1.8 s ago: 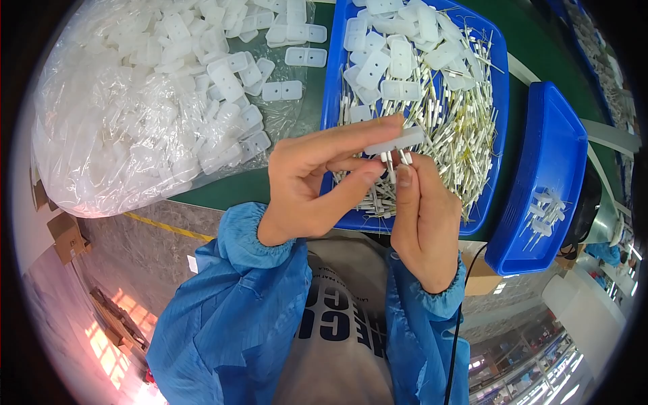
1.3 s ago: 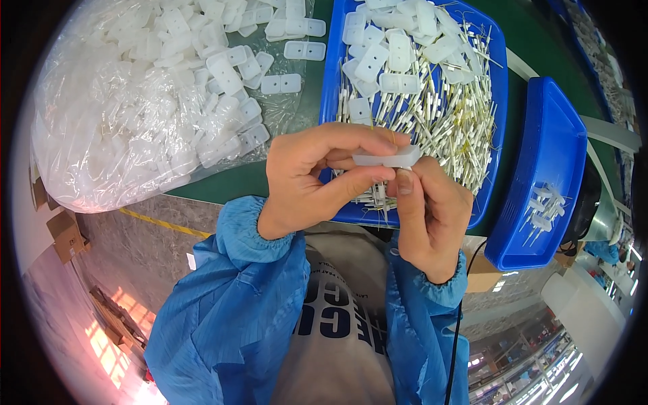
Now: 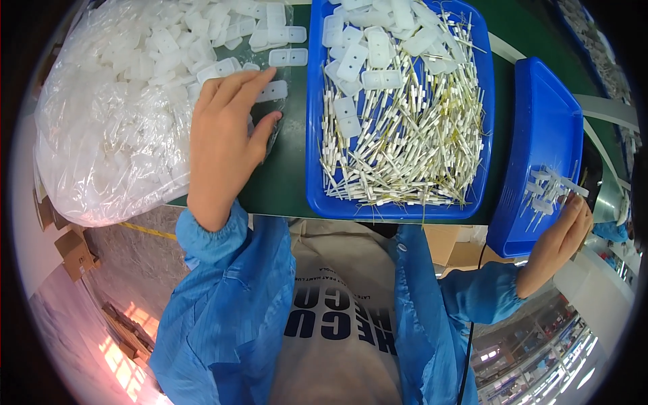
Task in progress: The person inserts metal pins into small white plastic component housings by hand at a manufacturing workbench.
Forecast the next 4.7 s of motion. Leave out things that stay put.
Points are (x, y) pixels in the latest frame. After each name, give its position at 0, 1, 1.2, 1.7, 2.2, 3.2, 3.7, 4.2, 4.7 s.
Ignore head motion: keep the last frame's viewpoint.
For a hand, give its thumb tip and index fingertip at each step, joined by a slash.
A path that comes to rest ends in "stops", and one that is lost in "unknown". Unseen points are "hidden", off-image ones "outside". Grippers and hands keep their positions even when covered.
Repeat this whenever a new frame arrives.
white plastic housing: (270, 91) (367, 123) (355, 114) (370, 124) (368, 148) (346, 110) (338, 108) (347, 114) (361, 122)
white-sleeved metal pin: hidden (461, 116) (389, 172) (387, 168) (387, 161) (326, 140) (336, 136) (342, 143) (357, 146)
white-sleeved metal pin: hidden hidden hidden hidden hidden hidden (393, 157) (392, 166) (400, 176)
left hand: (271, 107)/(280, 78) (361, 133)/(371, 101) (346, 128)/(349, 96) (359, 146)/(361, 114) (367, 172)/(359, 142) (342, 121)/(350, 84) (334, 130)/(338, 83) (339, 134)/(343, 97) (343, 132)/(349, 111)
right hand: (575, 200)/(573, 188) (444, 127)/(455, 120) (381, 175)/(390, 155) (379, 180)/(382, 170) (379, 174)/(377, 165) (405, 114)/(403, 107) (383, 167)/(389, 150) (376, 161)/(383, 158) (380, 170)/(387, 168)

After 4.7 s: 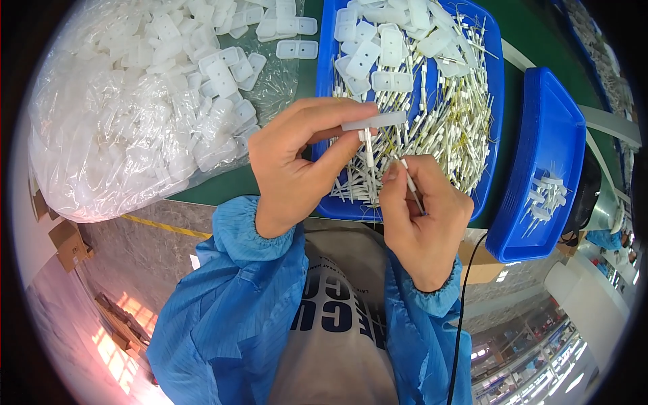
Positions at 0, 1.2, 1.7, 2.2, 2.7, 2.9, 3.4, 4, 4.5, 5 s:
white plastic housing: (374, 122) (393, 172) (570, 186) hidden hidden hidden hidden hidden hidden hidden
white plastic housing: (297, 49) (297, 49) (297, 49) (298, 55) (259, 57) (351, 88) (382, 108) (378, 109) (379, 105) (388, 117)
white-sleeved metal pin: (368, 146) (380, 204) (552, 187) hidden hidden hidden hidden hidden hidden hidden
white-sleeved metal pin: hidden hidden hidden hidden (466, 148) (456, 161) (423, 149) (414, 156) (398, 158) (391, 168)
left hand: (353, 131)/(361, 109) (381, 191)/(387, 160) (281, 73)/(295, 35) (286, 76)/(290, 32) (262, 75)/(266, 46) (336, 100)/(352, 73) (373, 125)/(366, 89) (370, 134)/(371, 109) (366, 122)/(366, 93) (372, 129)/(375, 102)
right hand: (389, 172)/(396, 170) (378, 190)/(387, 176) (585, 211)/(584, 204) (421, 108)/(435, 104) (470, 156)/(480, 145) (448, 171)/(450, 144) (407, 156)/(416, 142) (406, 166)/(409, 148) (387, 167)/(391, 149) (382, 167)/(391, 149)

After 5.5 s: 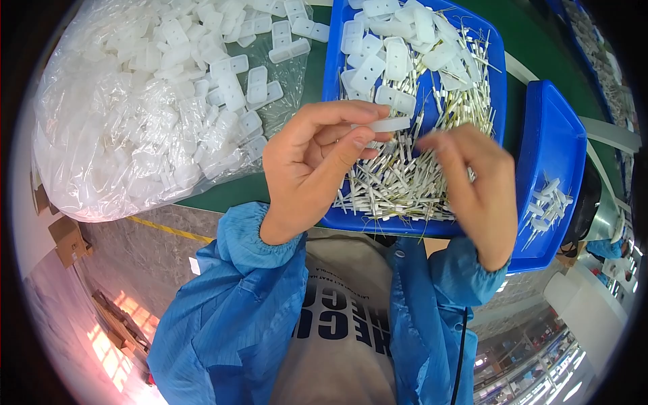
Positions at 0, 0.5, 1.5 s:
white plastic housing: (382, 126) (412, 154) (384, 136)
few white-sleeved metal pins: hidden (448, 108) (426, 168)
left hand: (362, 136)/(367, 117) (385, 157)/(394, 148) (369, 154)/(368, 125)
right hand: (437, 141)/(437, 139) (448, 120)/(456, 109) (382, 174)/(401, 158)

